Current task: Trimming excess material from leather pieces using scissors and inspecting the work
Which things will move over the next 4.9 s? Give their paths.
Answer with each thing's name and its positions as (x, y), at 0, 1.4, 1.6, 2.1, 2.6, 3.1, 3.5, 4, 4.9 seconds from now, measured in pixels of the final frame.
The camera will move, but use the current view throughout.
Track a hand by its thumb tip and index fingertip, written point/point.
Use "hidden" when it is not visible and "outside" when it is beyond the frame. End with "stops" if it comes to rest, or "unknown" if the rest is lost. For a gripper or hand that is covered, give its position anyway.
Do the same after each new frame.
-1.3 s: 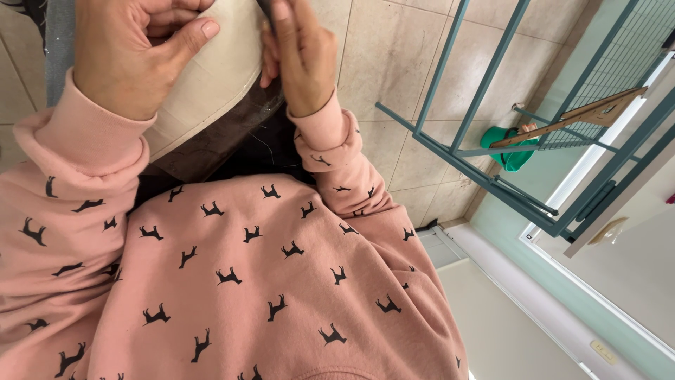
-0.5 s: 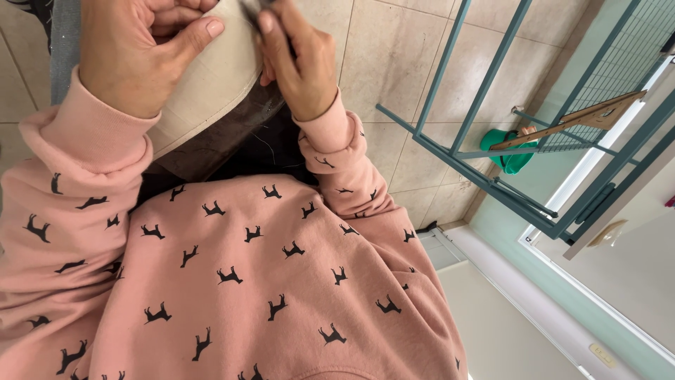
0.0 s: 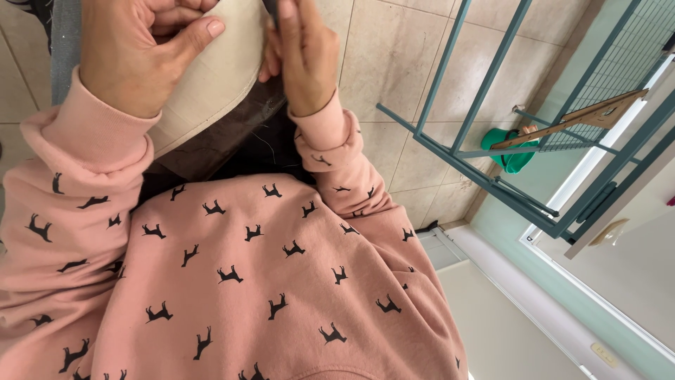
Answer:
small dark thread scissors: (271, 9) (253, 30) (256, 12) (249, 33) (248, 26) (238, 25) (241, 36) (249, 20) (243, 34)
left hand: (223, 22)/(214, 7) (217, 24)/(210, 8) (217, 28)/(208, 16) (211, 34)/(209, 17) (213, 43)/(204, 24) (206, 38)/(199, 22) (204, 42)/(203, 26) (203, 40)/(203, 27) (197, 31)/(204, 18)
right hand: (281, 7)/(270, 29) (249, 25)/(254, 47) (268, 13)/(261, 32) (245, 31)/(251, 48) (251, 28)/(248, 44) (247, 21)/(245, 38) (239, 35)/(247, 54) (265, 16)/(256, 20) (247, 31)/(248, 54)

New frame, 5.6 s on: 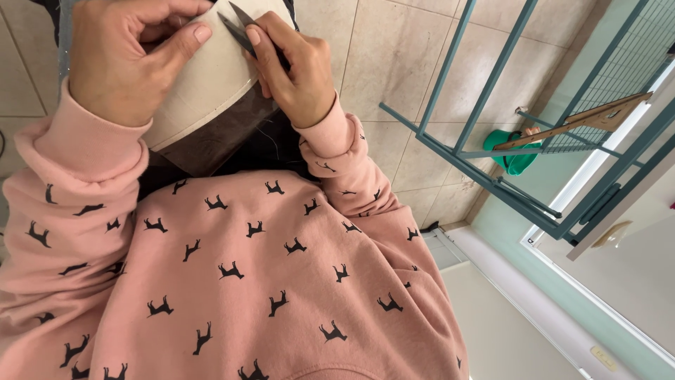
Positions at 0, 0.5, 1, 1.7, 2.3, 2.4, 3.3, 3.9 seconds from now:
beige leather piece with clear plastic panel: (211, 82) (211, 80) (213, 82) (211, 86) (218, 84) (216, 86) (235, 69) (230, 52)
small dark thread scissors: (250, 33) (251, 36) (264, 17) (246, 33) (270, 17) (260, 18) hidden hidden
left hand: (205, 27)/(211, 16) (208, 25)/(210, 19) (213, 28)/(211, 21) (218, 35)/(211, 26) (225, 38)/(216, 12) (223, 40)/(219, 14) (235, 36)/(230, 14) (177, 55)/(165, 44)
right hand: (253, 31)/(253, 57) (258, 32)/(254, 54) (275, 14)/(270, 44) (254, 30)/(251, 53) (228, 37)/(265, 6) (227, 30)/(264, 20) outside outside

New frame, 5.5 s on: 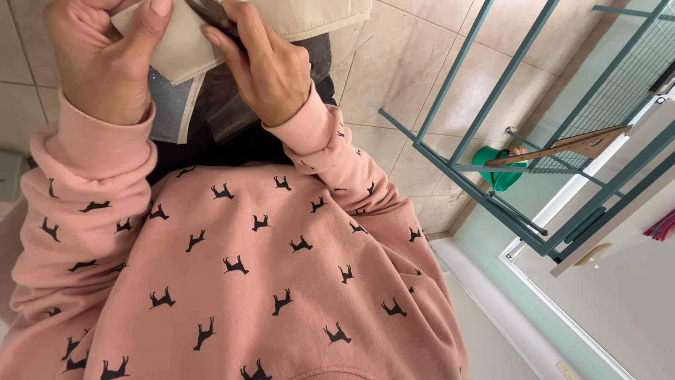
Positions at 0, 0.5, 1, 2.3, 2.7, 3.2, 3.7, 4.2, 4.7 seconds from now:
small dark thread scissors: (217, 16) (225, 17) (236, 16) (234, 18) (234, 19) (237, 17) (251, 15) (240, 14) (240, 17)
right hand: (211, 34)/(220, 4) (216, 32)/(226, 9) (223, 29)/(238, 5) (224, 29)/(233, 1) (225, 31)/(234, 6) (224, 28)/(236, 3) (230, 22)/(243, 4) (226, 26)/(236, 2) (227, 28)/(237, 3)

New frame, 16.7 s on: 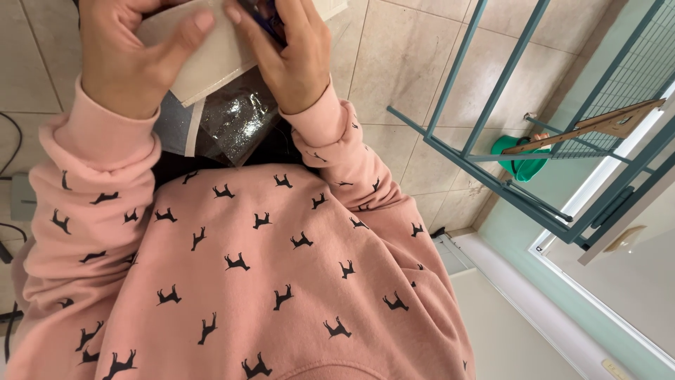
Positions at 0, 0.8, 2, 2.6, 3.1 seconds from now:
beige leather piece with clear plastic panel: (219, 55) (197, 61) (200, 60) (195, 61) (192, 60)
small dark thread scissors: (260, 17) (219, 41) (222, 35) (216, 37) (214, 36)
left hand: (216, 10)/(212, 2) (158, 25)/(162, 10) (159, 21)/(138, 62) (157, 15)/(136, 60) (159, 15)/(137, 58)
right hand: (239, 11)/(259, 9) (207, 52)/(224, 46) (210, 45)/(224, 34) (204, 48)/(222, 36) (204, 46)/(217, 27)

